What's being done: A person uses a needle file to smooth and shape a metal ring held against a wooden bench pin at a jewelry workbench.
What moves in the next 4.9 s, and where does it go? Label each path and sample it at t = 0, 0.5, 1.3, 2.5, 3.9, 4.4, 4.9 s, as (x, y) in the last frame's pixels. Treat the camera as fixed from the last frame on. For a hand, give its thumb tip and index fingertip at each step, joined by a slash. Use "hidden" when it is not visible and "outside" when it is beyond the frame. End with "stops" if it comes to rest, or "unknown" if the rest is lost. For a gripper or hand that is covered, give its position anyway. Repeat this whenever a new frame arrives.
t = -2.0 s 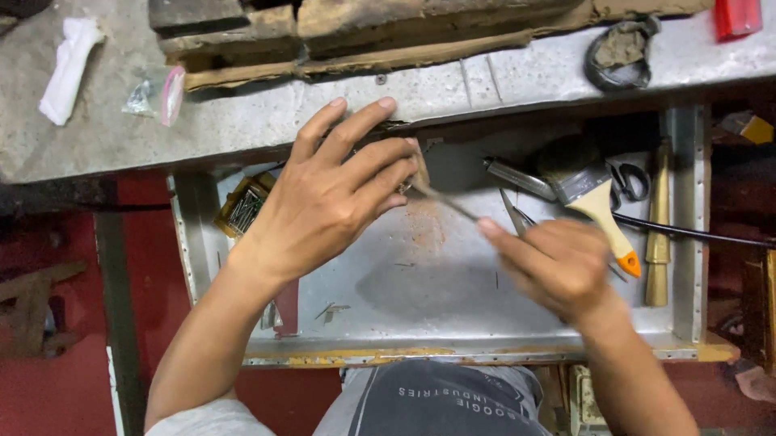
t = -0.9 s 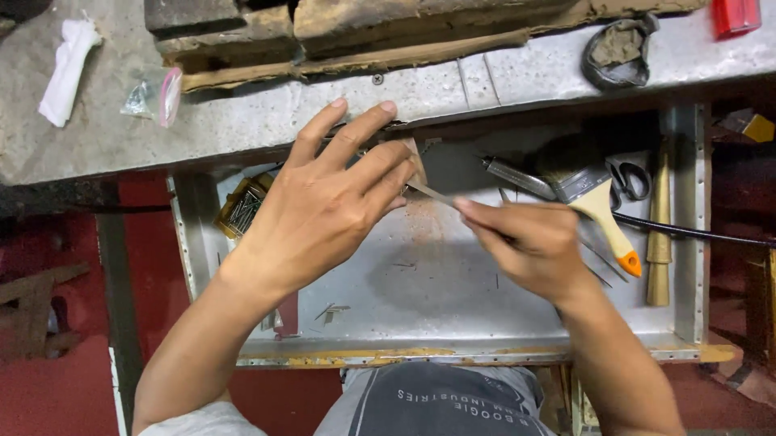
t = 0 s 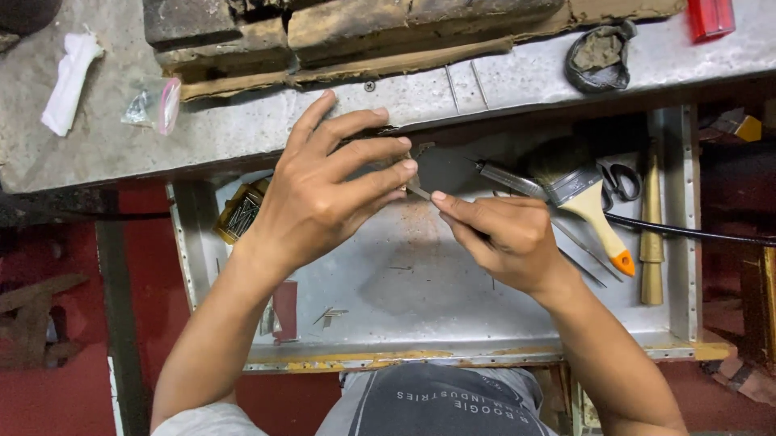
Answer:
steel needle file: (426, 195) (457, 198) (445, 204) (445, 213) (468, 194) (448, 217) (435, 221)
small metal ring: hidden (402, 182) hidden (395, 190) (393, 184) (377, 234) (424, 286)
left hand: (410, 186)/(411, 167) (400, 180)/(406, 160) (399, 184)/(408, 163) (404, 193)/(400, 165) (399, 182)/(394, 165) (384, 244)/(377, 224) (418, 294)/(414, 274)
right hand: (448, 210)/(440, 195) (502, 203)/(482, 206) (478, 230)/(474, 214) (482, 241)/(475, 218) (516, 191)/(501, 204) (468, 250)/(470, 231) (447, 284)/(440, 280)

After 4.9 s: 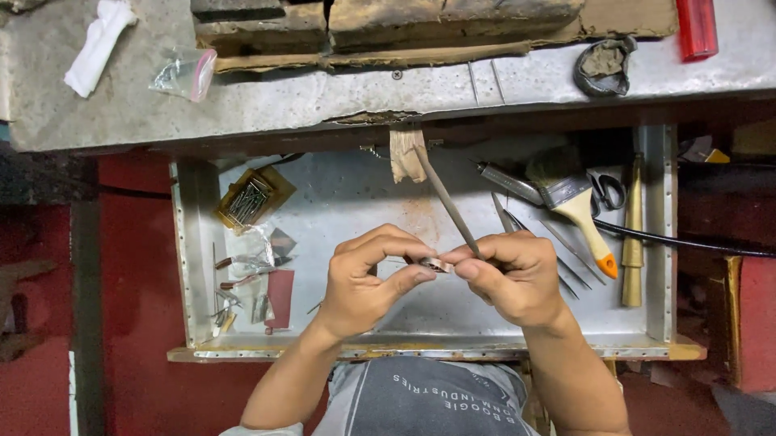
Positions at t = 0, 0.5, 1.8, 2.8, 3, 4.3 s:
steel needle file: (450, 206) (464, 194) (439, 209) (414, 195) (429, 214) (434, 209)
small metal ring: (438, 264) (441, 243) (410, 190) stops
left hand: (433, 270)/(431, 251) (435, 253)/(434, 232) (409, 200)/(402, 191) (409, 195)/(410, 199) (407, 192)/(414, 190) (405, 192)/(407, 197)
right hand: (459, 265)/(451, 261) (451, 249)/(450, 240) (471, 250)/(459, 240) (442, 239)/(432, 227) (456, 256)/(453, 244) (459, 244)/(451, 239)

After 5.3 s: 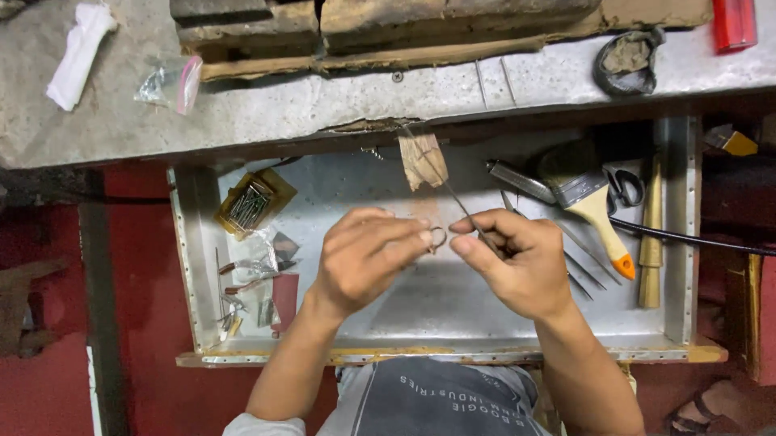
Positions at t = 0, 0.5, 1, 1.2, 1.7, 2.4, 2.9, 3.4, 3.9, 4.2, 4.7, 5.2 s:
steel needle file: (456, 197) (446, 188) (453, 227) (424, 205) (447, 214) (433, 210) (461, 230) (426, 208) (453, 218) (446, 201) (448, 219) (452, 217)
small metal ring: (435, 237) (442, 239) (414, 199) (419, 194) (416, 194) (413, 198) (422, 192) (424, 191) (424, 193) (417, 202) (416, 196) (413, 197)
left hand: (427, 249)/(433, 241) (437, 230)/(444, 222) (409, 207)/(405, 204) (415, 203)/(405, 197) (418, 205)/(407, 198) (414, 198)/(410, 205) (410, 197)/(417, 200) (410, 196)/(420, 196) (411, 196)/(421, 194) (411, 213)/(413, 201) (410, 201)/(414, 193) (410, 196)/(415, 196)
right hand: (460, 239)/(457, 232) (461, 234)/(472, 211) (483, 275)/(484, 257) (463, 255)/(453, 246) (485, 258)/(473, 251) (468, 250)/(459, 246) (473, 265)/(478, 268) (445, 249)/(448, 252) (466, 248)/(467, 252) (465, 240)/(470, 240) (479, 264)/(471, 256) (481, 259)/(477, 249)

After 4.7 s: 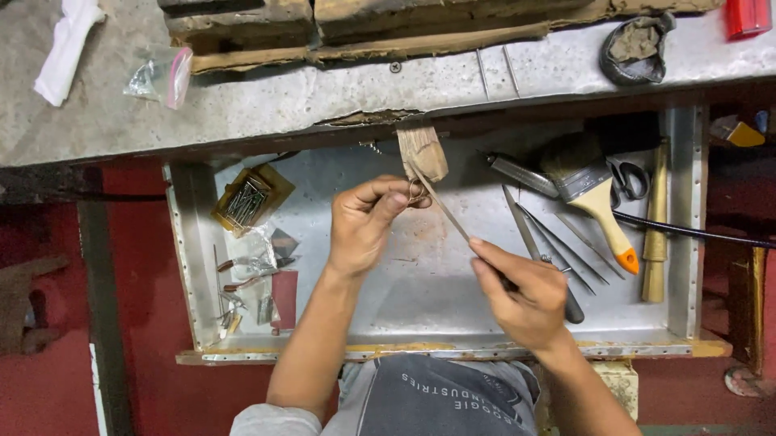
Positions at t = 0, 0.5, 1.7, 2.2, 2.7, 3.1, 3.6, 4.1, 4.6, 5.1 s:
steel needle file: (449, 214) (452, 213) (417, 198) (455, 217) (451, 206) (429, 204) (407, 197) (417, 186) (449, 209) (459, 220)
small metal ring: (416, 191) (413, 192) (417, 185) (413, 190) (417, 190) (414, 190) (414, 189) (439, 221) (405, 187) (415, 187)
left hand: (410, 196)/(414, 188) (410, 191)/(414, 191) (407, 193)/(407, 189) (409, 200)/(407, 191) (411, 199)/(411, 189) (409, 198)/(411, 192) (407, 199)/(405, 191) (426, 220)/(418, 208) (409, 185)/(402, 179) (416, 190)/(405, 188)
right hand: (480, 260)/(472, 252) (482, 255)/(478, 245) (464, 241)/(450, 239) (487, 254)/(481, 244) (488, 248)/(481, 240) (468, 250)/(459, 248) (453, 236)/(440, 235) (454, 225)/(448, 224) (481, 256)/(471, 243) (491, 269)/(492, 252)

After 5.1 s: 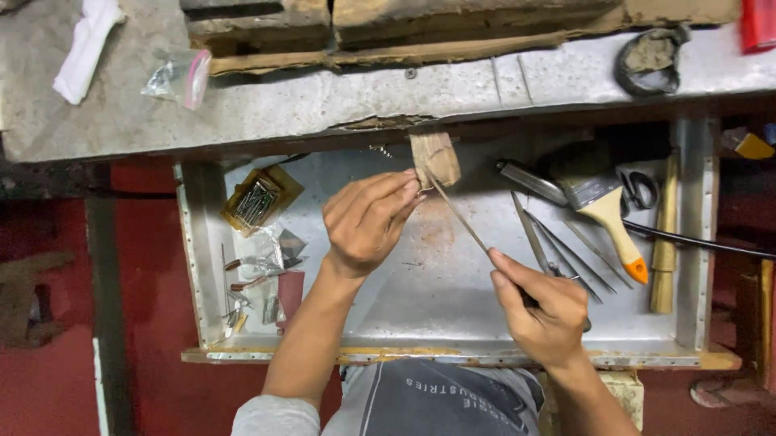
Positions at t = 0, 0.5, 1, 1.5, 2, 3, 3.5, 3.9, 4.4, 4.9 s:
steel needle file: (466, 224) (441, 209) (429, 200) (443, 210) (449, 219) (429, 205) (437, 212) (440, 208) (427, 206) (448, 215)
left hand: (424, 193)/(413, 191) (425, 210)/(416, 196) (415, 204)/(411, 196) (416, 209)/(412, 193) (405, 214)/(411, 199) (410, 210)/(408, 197) (417, 208)/(414, 196) (417, 213)/(415, 198) (412, 203)/(410, 197) (416, 209)/(414, 197)
right hand: (497, 274)/(499, 256) (481, 251)/(469, 244) (467, 251)/(460, 231) (487, 266)/(484, 245) (484, 273)/(488, 251) (469, 254)/(463, 234) (481, 264)/(471, 256) (478, 259)/(468, 247) (471, 266)/(465, 244) (485, 271)/(481, 253)

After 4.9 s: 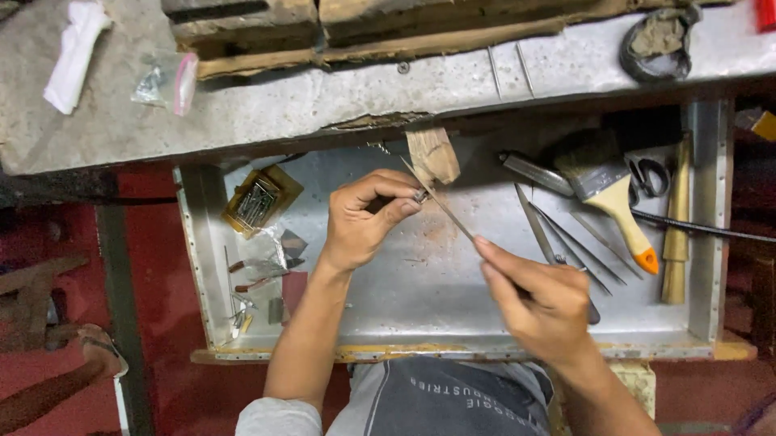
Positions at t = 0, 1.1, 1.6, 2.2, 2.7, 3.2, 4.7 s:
steel needle file: (450, 213) (458, 219) (443, 207) (446, 222) (450, 202) (459, 208) (433, 181)
small metal ring: (421, 195) (419, 195) (425, 192) (426, 192) (426, 193) (416, 218) (423, 188)
left hand: (417, 207)/(415, 195) (411, 204)/(421, 197) (415, 197)/(417, 198) (421, 199)/(416, 202) (427, 205)/(424, 195) (414, 222)/(420, 208) (416, 193)/(412, 175)
right hand: (489, 270)/(484, 251) (489, 272)/(491, 257) (471, 251)/(470, 245) (479, 264)/(474, 266) (481, 248)/(474, 236) (490, 249)/(486, 236) (470, 229)/(460, 218)

